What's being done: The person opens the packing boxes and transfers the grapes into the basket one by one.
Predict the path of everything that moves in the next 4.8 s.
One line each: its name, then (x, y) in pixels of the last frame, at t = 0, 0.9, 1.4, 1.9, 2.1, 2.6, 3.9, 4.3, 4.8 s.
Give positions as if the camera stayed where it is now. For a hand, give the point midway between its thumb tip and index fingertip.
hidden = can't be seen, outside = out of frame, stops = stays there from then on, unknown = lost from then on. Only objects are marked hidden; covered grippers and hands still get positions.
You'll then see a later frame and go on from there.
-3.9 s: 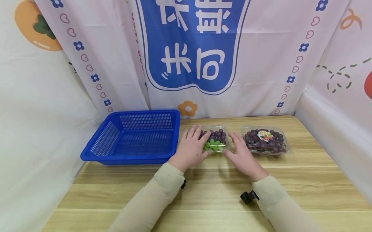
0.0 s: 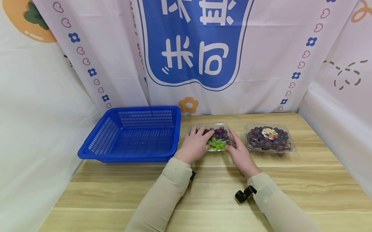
left hand: (207, 138) (205, 138) (204, 137) (205, 138) (205, 136) (202, 126) (202, 128) (196, 138) (196, 141)

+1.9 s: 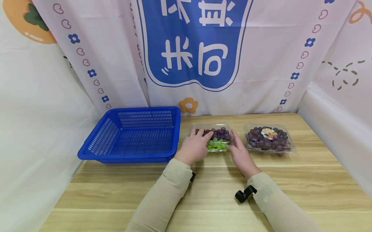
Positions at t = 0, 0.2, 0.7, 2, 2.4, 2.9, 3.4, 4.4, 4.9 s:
left hand: (204, 138) (204, 136) (202, 126) (202, 128) (196, 138) (195, 141) (197, 139) (205, 129) (211, 128)

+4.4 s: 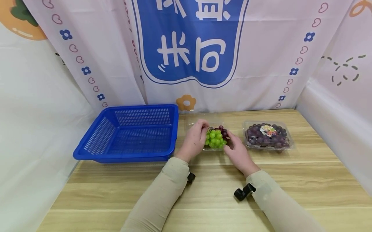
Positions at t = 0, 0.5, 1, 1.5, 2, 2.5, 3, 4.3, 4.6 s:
bunch of green grapes: (214, 139) (215, 139) (215, 139) (218, 136) (211, 129) (203, 123) (187, 114) (159, 104) (161, 109)
left hand: (204, 127) (210, 126) (212, 133) (215, 134) (209, 122) (200, 112) (179, 100) (152, 84) (161, 94)

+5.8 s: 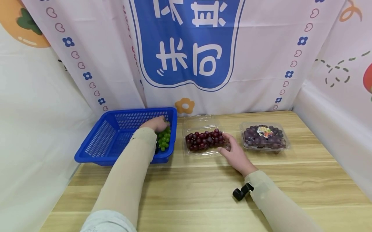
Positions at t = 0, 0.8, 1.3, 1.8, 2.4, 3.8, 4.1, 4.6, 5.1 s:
bunch of dark red grapes: (205, 140) (205, 140) (205, 140) (205, 140) (205, 140) (210, 139) (209, 139) (210, 140) (211, 130)
left hand: (162, 120) (168, 117) (185, 114) (201, 119) (207, 133) (209, 140) (209, 141) (207, 141) (209, 129)

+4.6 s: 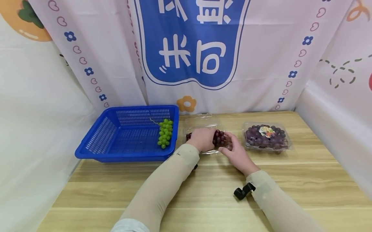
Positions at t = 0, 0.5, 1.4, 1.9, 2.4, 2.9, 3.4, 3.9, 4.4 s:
bunch of dark red grapes: (212, 139) (213, 129) (197, 103) (172, 93) (155, 107) (143, 118) (145, 134) (153, 137) (151, 137)
left hand: (209, 140) (210, 128) (187, 87) (163, 77) (154, 91) (138, 105) (140, 124) (150, 125) (149, 123)

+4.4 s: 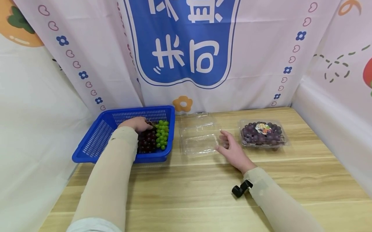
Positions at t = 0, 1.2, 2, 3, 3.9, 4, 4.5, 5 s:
left hand: (145, 125) (145, 111) (183, 109) (232, 130) (249, 134) (248, 134) stops
right hand: (213, 138) (215, 134) (213, 132) (282, 124) (266, 134) stops

